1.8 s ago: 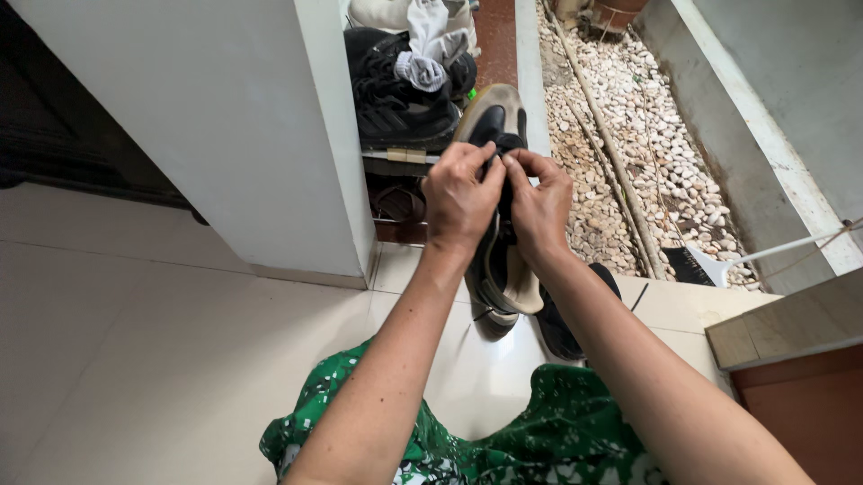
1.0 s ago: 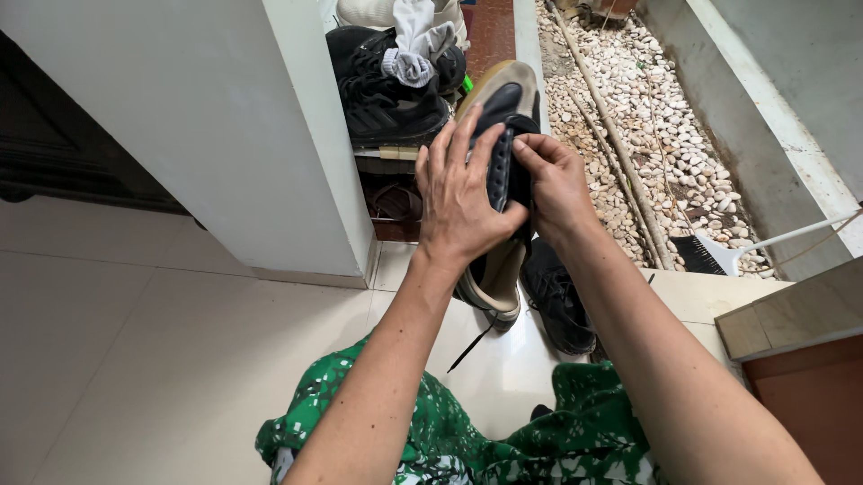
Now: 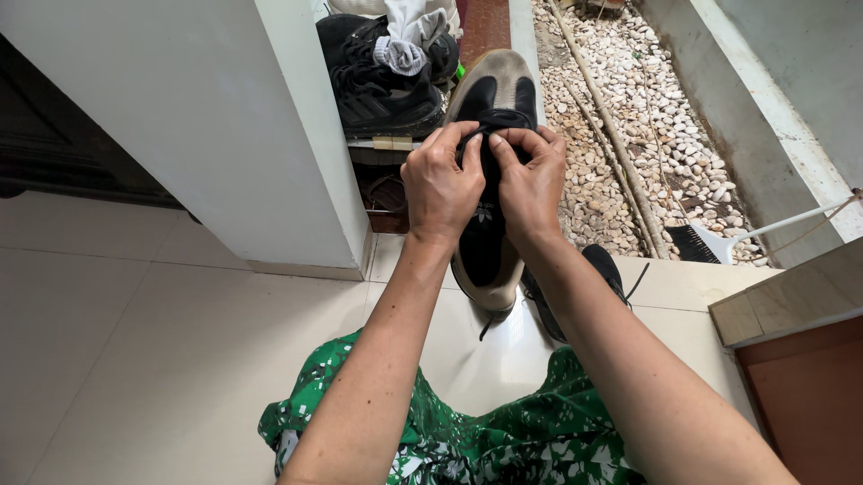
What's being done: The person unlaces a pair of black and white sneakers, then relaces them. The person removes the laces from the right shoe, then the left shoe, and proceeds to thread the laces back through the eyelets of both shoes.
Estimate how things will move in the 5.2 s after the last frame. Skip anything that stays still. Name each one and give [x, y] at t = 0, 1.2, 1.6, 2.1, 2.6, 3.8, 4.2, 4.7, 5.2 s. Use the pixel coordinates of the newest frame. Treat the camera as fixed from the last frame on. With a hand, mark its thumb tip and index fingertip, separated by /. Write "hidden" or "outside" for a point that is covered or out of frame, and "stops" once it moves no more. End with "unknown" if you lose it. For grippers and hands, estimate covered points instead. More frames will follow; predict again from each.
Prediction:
black sneaker with white stripes: [491, 182] [473, 179] [483, 178] [473, 196] [475, 186] [479, 190] [486, 178] [490, 178] [494, 180]
left hand: [478, 133]/[474, 123] [464, 128]/[453, 122] [484, 139]/[446, 88] [426, 114]/[463, 127] [431, 98]/[475, 116] [432, 96]/[472, 118] [483, 124]/[460, 121] [462, 136]/[459, 124] [473, 135]/[474, 124]
right hand: [496, 140]/[499, 142] [483, 146]/[493, 141] [506, 132]/[505, 132] [492, 147]/[486, 149] [487, 159]/[486, 160] [490, 150]/[484, 150] [491, 137]/[488, 140] [496, 136]/[502, 136] [493, 142]/[499, 141]

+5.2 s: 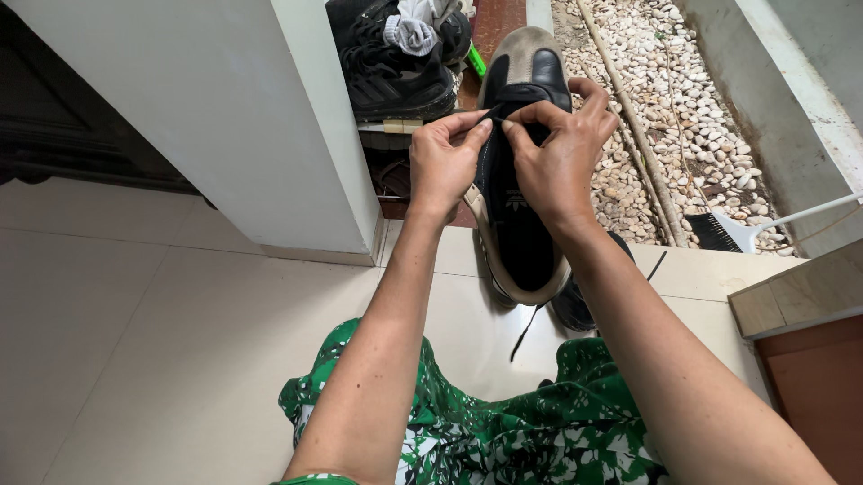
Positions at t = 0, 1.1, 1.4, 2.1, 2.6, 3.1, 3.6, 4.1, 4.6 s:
black sneaker with white stripes: [510, 168] [501, 157] [501, 191] [505, 194] [494, 179] [516, 178] [505, 179] [507, 183] [508, 218]
black shoelace: [496, 113] [500, 112] [459, 145] [501, 155] [492, 139] [410, 124] [508, 132] [523, 136] [502, 168]
left hand: [488, 122]/[489, 111] [471, 109]/[467, 113] [385, 79]/[393, 78] [491, 187]/[482, 170] [461, 123]/[451, 125] [331, 106]/[322, 111] [487, 153]/[472, 148] [488, 160]/[458, 120] [498, 179]/[498, 159]
right hand: [508, 130]/[515, 128] [522, 162]/[548, 104] [541, 175]/[554, 136] [529, 164]/[546, 148] [532, 170]/[550, 128] [563, 162]/[586, 124] [537, 146]/[552, 134] [534, 150]/[541, 140] [506, 178]/[509, 161]

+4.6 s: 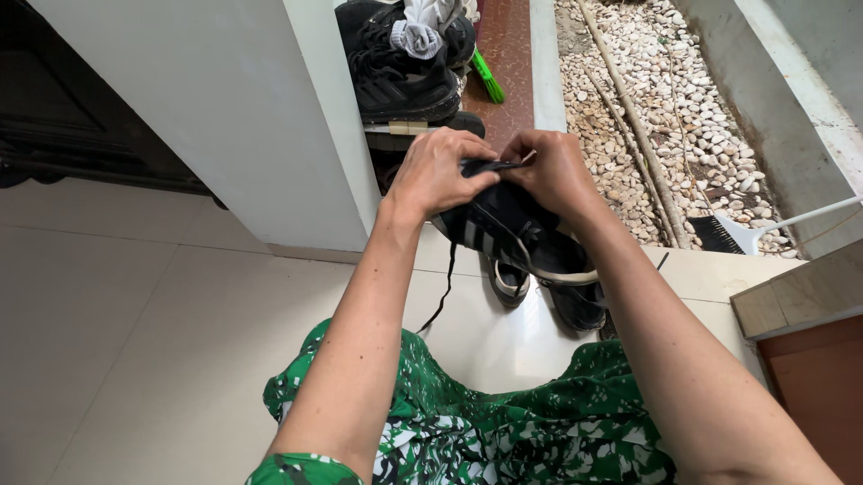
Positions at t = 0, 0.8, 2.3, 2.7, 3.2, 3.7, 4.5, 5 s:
black sneaker with white stripes: [506, 216] [520, 172] [473, 285] [478, 282] [463, 253] [471, 251] [469, 245] [467, 244]
black shoelace: [499, 166] [488, 256] [575, 195] [479, 302] [476, 274] [477, 240] [469, 254] [476, 247]
left hand: [494, 177]/[494, 156] [488, 148]/[483, 150] [451, 262]/[450, 259] [447, 263]/[445, 262] [438, 257]/[435, 255] [440, 272]/[439, 268] stops
right hand: [503, 176]/[506, 159] [490, 173]/[503, 177] [688, 73]/[686, 82] [514, 192]/[503, 195] [490, 216]/[482, 222] [479, 250]/[475, 248] [455, 262]/[457, 258] [456, 257]/[456, 255]

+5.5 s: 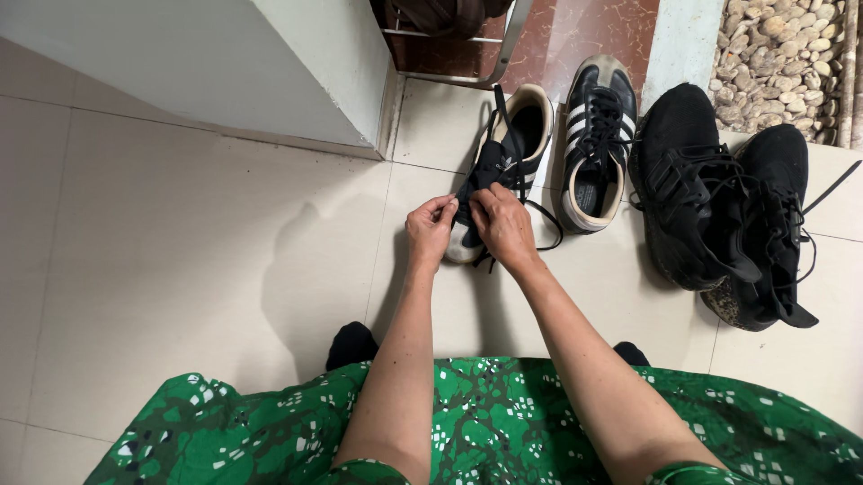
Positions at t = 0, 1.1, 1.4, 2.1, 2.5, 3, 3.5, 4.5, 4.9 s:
black sneaker with white stripes: [499, 171] [482, 174] [473, 166] [478, 212] [477, 202] [451, 196] [459, 200] [461, 202] [467, 203]
black shoelace: [512, 182] [488, 237] [490, 233] [499, 225] [504, 159] [539, 137] [485, 161] [487, 167] [502, 168]
left hand: [455, 202]/[455, 197] [416, 160]/[417, 161] [412, 145]/[413, 143] [488, 125]/[490, 124] [477, 196]/[437, 154] [421, 225]/[422, 223] [431, 209]/[421, 200] [433, 212]/[422, 196] [441, 218]/[427, 199]
right hand: [474, 204]/[476, 199] [560, 142]/[557, 104] [535, 147]/[549, 109] [507, 191]/[525, 171] [524, 130]/[506, 150] [684, 111]/[655, 110] [496, 166]/[504, 158] [496, 168]/[505, 172] [522, 170]/[530, 170]

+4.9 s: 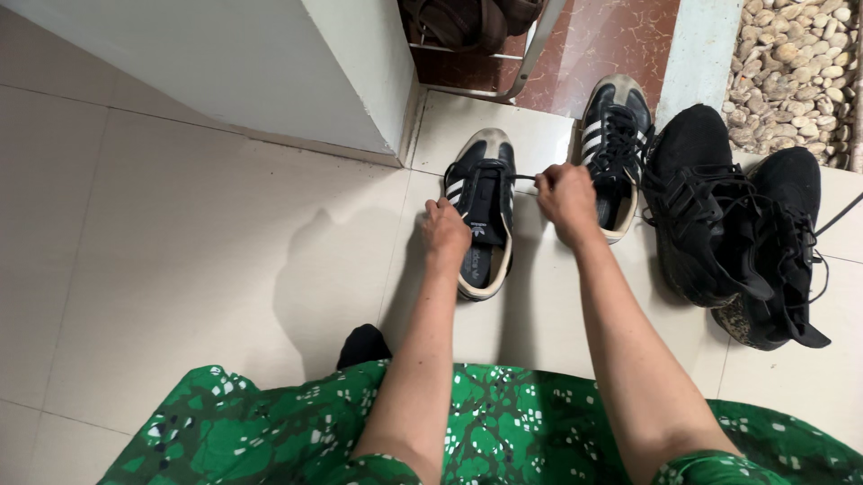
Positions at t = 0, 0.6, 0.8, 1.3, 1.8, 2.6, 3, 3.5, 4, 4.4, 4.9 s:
black shoelace: [519, 176] [486, 167] [489, 167] [458, 154] [535, 171] [546, 166] [565, 127] [496, 137] [535, 182] [455, 161] [524, 171]
left hand: [456, 224]/[443, 205] [467, 180]/[458, 184] [480, 172]/[474, 185] [443, 138]/[429, 156] [494, 205]/[476, 175] [489, 200]/[486, 172] [579, 138]/[580, 130] [452, 60]/[488, 42] [511, 114]/[521, 111] [599, 173]/[594, 178] [490, 206]/[480, 181]
right hand: [539, 179]/[546, 180] [504, 192]/[514, 172] [512, 188]/[518, 164] [518, 187]/[526, 165] [582, 168]/[589, 163] [852, 57]/[850, 54] [580, 110]/[577, 99] [507, 200]/[503, 174] [596, 104]/[552, 134] [634, 76]/[612, 83] [672, 33]/[657, 17]

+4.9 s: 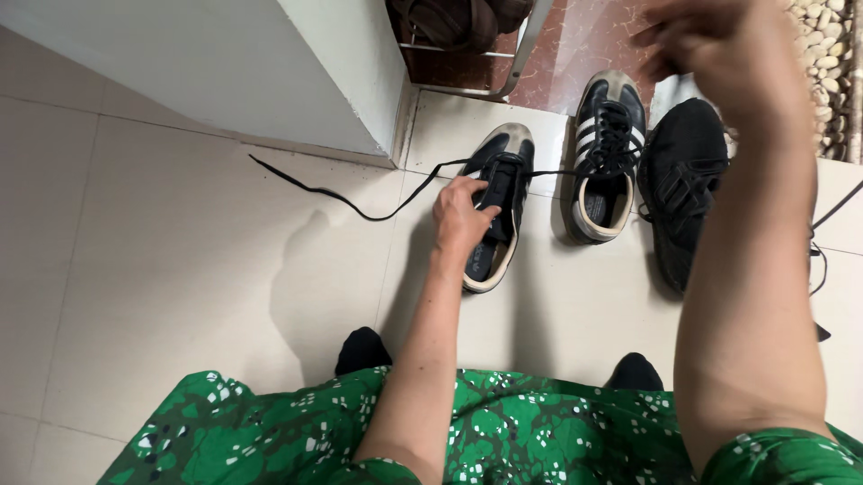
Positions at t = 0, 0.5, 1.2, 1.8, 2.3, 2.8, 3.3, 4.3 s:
black shoelace: [526, 172] [502, 164] [479, 180] [480, 180] [484, 182] [498, 166] [480, 176] [531, 245]
left hand: [492, 208]/[481, 182] [482, 197]/[489, 179] [489, 202]/[493, 190] [484, 203]/[489, 187] [491, 200]/[492, 189] [474, 190]/[470, 184] [472, 189]/[467, 187] [457, 182]/[452, 182]
right hand: [674, 35]/[658, 19] [520, 160]/[517, 150] [512, 177]/[507, 177] [498, 178]/[496, 180] [505, 180]/[500, 177] [500, 200]/[503, 189] [483, 196]/[485, 193] [610, 290]/[618, 291]

